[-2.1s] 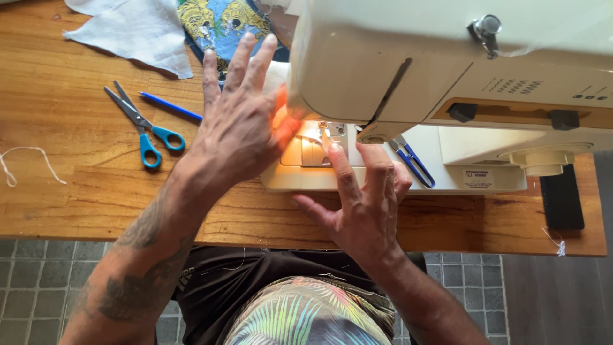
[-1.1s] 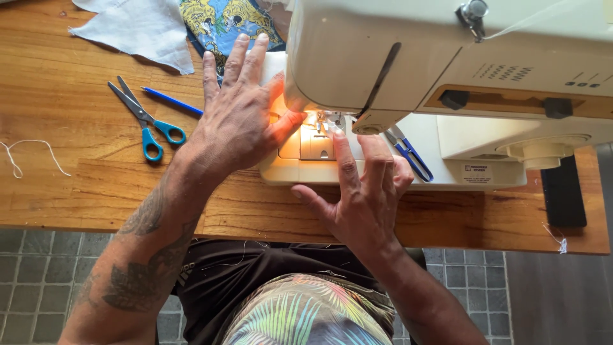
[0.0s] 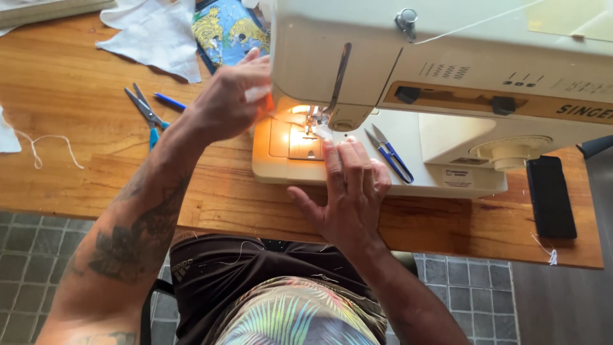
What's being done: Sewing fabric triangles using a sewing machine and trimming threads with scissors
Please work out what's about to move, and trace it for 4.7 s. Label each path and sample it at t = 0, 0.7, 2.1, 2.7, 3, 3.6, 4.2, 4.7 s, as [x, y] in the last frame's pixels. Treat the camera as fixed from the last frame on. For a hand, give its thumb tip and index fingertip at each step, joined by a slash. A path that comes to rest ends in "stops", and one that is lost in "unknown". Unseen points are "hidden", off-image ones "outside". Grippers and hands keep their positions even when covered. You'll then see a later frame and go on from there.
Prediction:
white fabric triangle: [273, 102] [279, 110] [249, 142] [229, 171] [226, 179] [229, 170] [222, 208] [266, 246]
blue thread snips: [390, 155] [390, 155] [384, 147] [363, 170] [308, 160] [287, 137] [379, 143] [386, 153]
left hand: [275, 97]/[286, 88] [284, 106]/[286, 118] [304, 121]/[279, 106] [261, 116]/[262, 122] [264, 145]/[263, 136] [254, 135]/[259, 131] [238, 183]/[227, 171] [232, 198]/[216, 200]
right hand: [290, 188]/[327, 143] [296, 190]/[327, 150] [347, 183]/[372, 156] [372, 188]/[363, 166] [302, 175]/[306, 153] [283, 150]/[285, 136] [338, 179]/[364, 135] [324, 228]/[330, 219]

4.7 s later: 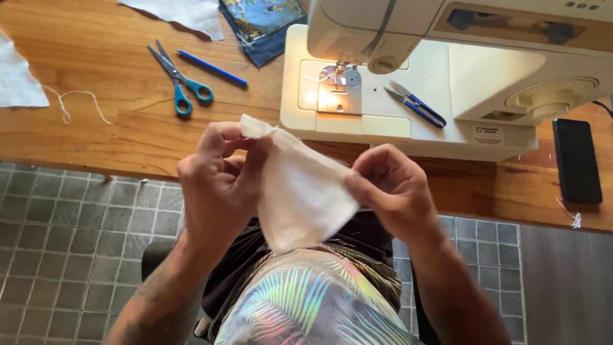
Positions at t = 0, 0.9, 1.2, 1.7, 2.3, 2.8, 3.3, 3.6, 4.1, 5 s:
white fabric triangle: [299, 192] [263, 153] [262, 154] [256, 151] [267, 156] [276, 211] [273, 204] [273, 203] [273, 204] [266, 207]
blue thread snips: [418, 105] [418, 105] [418, 105] [411, 117] [378, 156] [303, 194] [294, 194] [291, 191] [292, 191] [295, 175]
left hand: [267, 142]/[250, 144] [264, 210]/[268, 206] [237, 210]/[276, 216] [251, 208]/[248, 209] [261, 201]/[258, 204] [273, 206]/[280, 207] [273, 203]/[278, 196] [273, 203]/[278, 196] [273, 203]/[277, 197] [266, 206]/[266, 203]
right hand: [355, 177]/[361, 168] [279, 217]/[291, 143] [339, 203]/[355, 202] [421, 134]/[415, 110] [381, 162]/[381, 151] [311, 200]/[301, 188] [290, 206]/[291, 190] [288, 201]/[285, 191] [288, 199]/[286, 193] [277, 166]/[279, 163]

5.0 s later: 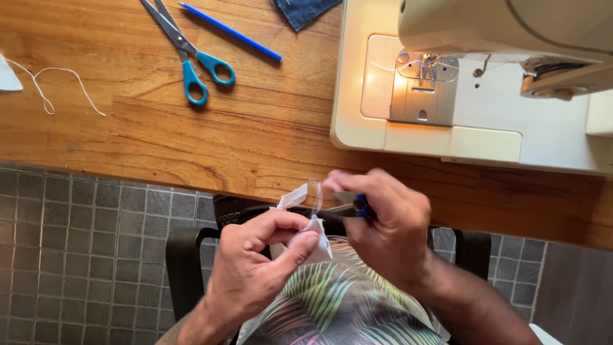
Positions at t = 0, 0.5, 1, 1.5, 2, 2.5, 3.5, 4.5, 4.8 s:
white fabric triangle: [311, 238] [235, 250] [263, 168] [242, 170] [243, 165] [239, 168] [214, 212] [79, 50] outside
blue thread snips: [354, 208] [355, 245] [299, 235] [307, 216] [309, 228] [286, 218] [252, 212] [218, 77] [261, 141]
left hand: [312, 237]/[311, 232] [217, 258]/[213, 250] [282, 256]/[276, 226] [211, 181]/[192, 171] [301, 208]/[268, 166] [184, 169]/[176, 177] [211, 232]/[194, 241] outside outside
right hand: [329, 192]/[331, 188] [302, 249]/[328, 175] [307, 217]/[289, 182] [304, 204]/[305, 170] [322, 210]/[300, 178] [295, 208]/[278, 172] [223, 205]/[216, 199] [195, 93]/[195, 55] [251, 145]/[239, 125]

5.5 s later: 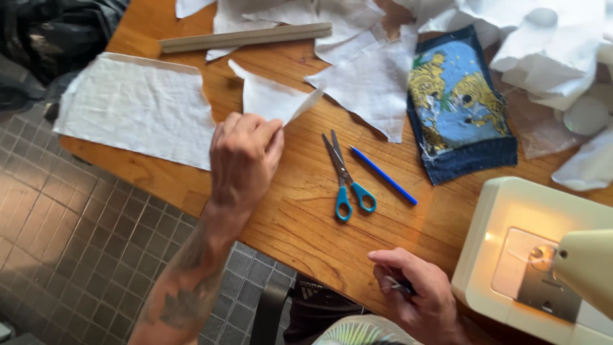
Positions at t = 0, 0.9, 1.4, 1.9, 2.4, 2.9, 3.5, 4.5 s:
white fabric triangle: [271, 100] [296, 168] [295, 174] [303, 167] [303, 169] [295, 185] [294, 188] [305, 192]
blue thread snips: [402, 286] [351, 245] [328, 243] [336, 233] [332, 255] [290, 252] [277, 255] [303, 240]
teal-handled scissors: [345, 178] [382, 174] stops
blue pen: [384, 176] [396, 168] [408, 173] stops
left hand: [281, 130]/[279, 126] [330, 246]/[321, 186] [250, 227]/[238, 211] [234, 232]/[228, 235] [260, 217]/[253, 215] [259, 252]/[255, 249] [262, 259]/[261, 256] [273, 255]/[272, 248]
right hand: [380, 273]/[369, 259] [363, 243]/[357, 201] [340, 247]/[322, 202] [356, 239]/[328, 194] [335, 249]/[330, 222] [292, 266]/[293, 245] [283, 263]/[281, 252] [308, 254]/[303, 227]

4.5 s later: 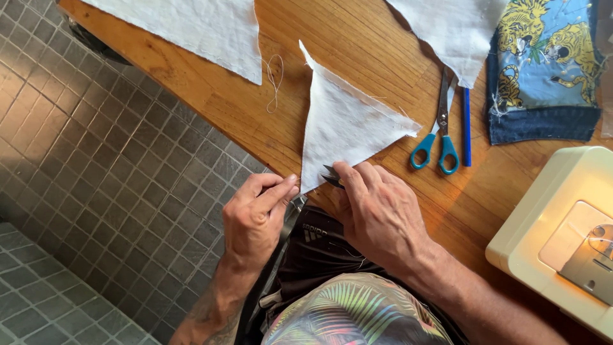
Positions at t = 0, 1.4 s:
blue thread snips: [334, 177] [369, 194]
left hand: [297, 187]/[298, 179] [307, 182]/[312, 177]
right hand: [336, 192]/[337, 163] [369, 208]/[373, 178]

